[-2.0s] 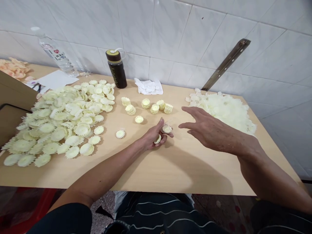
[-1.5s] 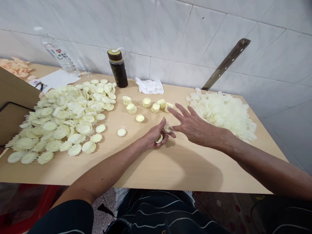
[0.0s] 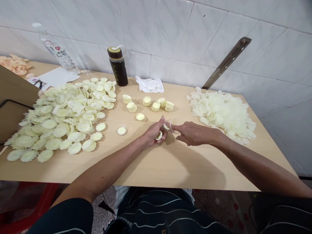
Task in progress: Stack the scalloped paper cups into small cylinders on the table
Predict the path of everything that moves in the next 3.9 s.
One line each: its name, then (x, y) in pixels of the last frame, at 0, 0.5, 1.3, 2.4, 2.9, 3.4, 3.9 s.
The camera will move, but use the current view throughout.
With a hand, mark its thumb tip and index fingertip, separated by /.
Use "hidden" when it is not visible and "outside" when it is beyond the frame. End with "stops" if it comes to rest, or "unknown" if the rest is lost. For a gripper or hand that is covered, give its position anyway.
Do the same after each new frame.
pale yellow scalloped paper cup: (166, 126) (166, 125) (165, 127) (179, 118) (162, 111) (139, 117) (140, 116)
left hand: (163, 114)/(172, 130) (163, 114)/(172, 129) (163, 114)/(172, 128) (164, 115)/(171, 126) (166, 115)/(173, 129) (168, 121)/(171, 128) (161, 115)/(167, 125)
right hand: (179, 138)/(170, 131) (178, 139)/(167, 133) (173, 137)/(166, 132) (180, 114)/(185, 123) (164, 112)/(166, 113) (139, 117)/(143, 116) (158, 117)/(159, 121)

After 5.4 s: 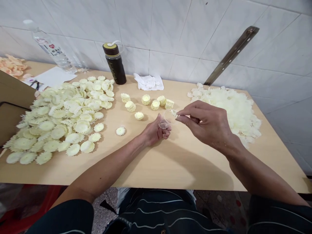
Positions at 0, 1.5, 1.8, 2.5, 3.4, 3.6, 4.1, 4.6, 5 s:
pale yellow scalloped paper cup: (174, 114) (165, 128) (163, 128) (162, 125) (165, 128) (166, 129) (174, 124) stops
right hand: (179, 118)/(175, 119) (188, 133)/(169, 130) (183, 140)/(166, 133) (176, 138)/(168, 133) (173, 134)/(166, 131) (168, 133)/(165, 130) (175, 121)/(182, 128) (176, 121)/(178, 122) (175, 120)/(175, 122)

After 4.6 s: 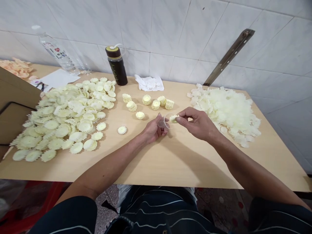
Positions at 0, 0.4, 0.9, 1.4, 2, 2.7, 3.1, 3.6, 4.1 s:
clear plastic cup: (165, 122) (165, 124) (164, 123) (164, 124) (165, 129) (174, 139) (174, 139) (175, 139) (172, 137)
pale yellow scalloped paper cup: (174, 118) (173, 119) (170, 123) (173, 116) (177, 114) (138, 115) (137, 115) hidden hidden
pale yellow scalloped paper cup: (122, 130) (122, 130) (122, 130) (122, 130) (122, 130) (122, 130) (122, 130) (122, 131) (120, 117)
left hand: (160, 113)/(167, 120) (161, 112)/(168, 121) (160, 111)/(167, 120) (162, 112)/(168, 119) (166, 117)/(173, 123) (173, 123)/(179, 134) (172, 123)/(179, 134) (174, 129)/(178, 136) (170, 123)/(176, 132)
right hand: (175, 119)/(177, 120) (174, 117)/(174, 120) (173, 122)/(172, 124) (175, 116)/(176, 117) (179, 116)/(178, 115) (140, 115)/(140, 117) (139, 117)/(139, 118) (126, 131)/(124, 131) (117, 121)/(112, 119)

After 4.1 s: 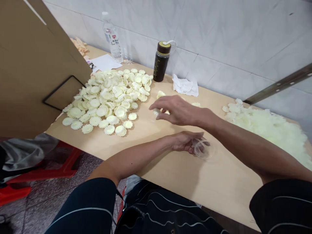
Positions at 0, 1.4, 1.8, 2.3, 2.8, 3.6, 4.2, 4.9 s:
clear plastic cup: (201, 148) (196, 135) (196, 135) (201, 135) (200, 134) (197, 134) stops
pale yellow scalloped paper cup: (157, 113) (203, 136) (202, 133) (197, 134) (195, 134) (194, 134) (195, 133) (208, 134)
left hand: (203, 133)/(208, 145) (195, 122)/(203, 133) (195, 123)/(203, 134) (198, 122)/(203, 134) (195, 123)/(204, 135) (192, 121)/(201, 130) (193, 120)/(200, 129) (193, 119)/(200, 128)
right hand: (157, 116)/(152, 113) (207, 140)/(203, 141) (210, 136)/(204, 140) (226, 147)/(206, 139) (219, 148)/(196, 134) (204, 148)/(193, 137) (202, 145)/(193, 131) (211, 137)/(210, 144)

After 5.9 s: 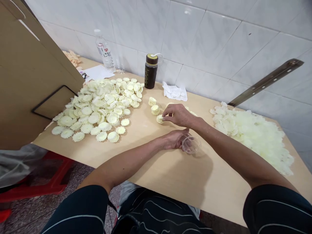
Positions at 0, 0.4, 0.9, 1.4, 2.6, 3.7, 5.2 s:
clear plastic cup: (191, 145) (191, 145) (184, 131) (180, 115) (179, 115) (166, 113) (163, 87)
left hand: (190, 128)/(193, 140) (190, 130)/(192, 138) (184, 122)/(190, 129) (189, 127)/(191, 136) (159, 120)/(161, 119) (159, 120)/(161, 120) (167, 91)/(162, 90)
right hand: (162, 118)/(163, 119) (164, 120)/(162, 119) (189, 144)/(187, 120) (180, 123)/(180, 112) (175, 119)/(173, 108) (168, 114)/(166, 108) (198, 137)/(198, 127)

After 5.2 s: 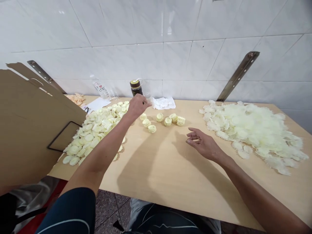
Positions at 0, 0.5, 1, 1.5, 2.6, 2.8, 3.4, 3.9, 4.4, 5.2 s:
left hand: (151, 105)/(147, 105) (150, 110)/(148, 106) (173, 114)/(172, 115) (188, 146)/(185, 147) (192, 149)/(193, 152) (193, 149)/(193, 152) (193, 143)/(192, 146) stops
right hand: (187, 140)/(187, 129) (191, 141)/(189, 136) (190, 137)/(188, 134) (190, 136)/(187, 135) (190, 135)/(188, 134) (190, 136)/(188, 134) (190, 136)/(188, 133) (190, 136)/(187, 134) stops

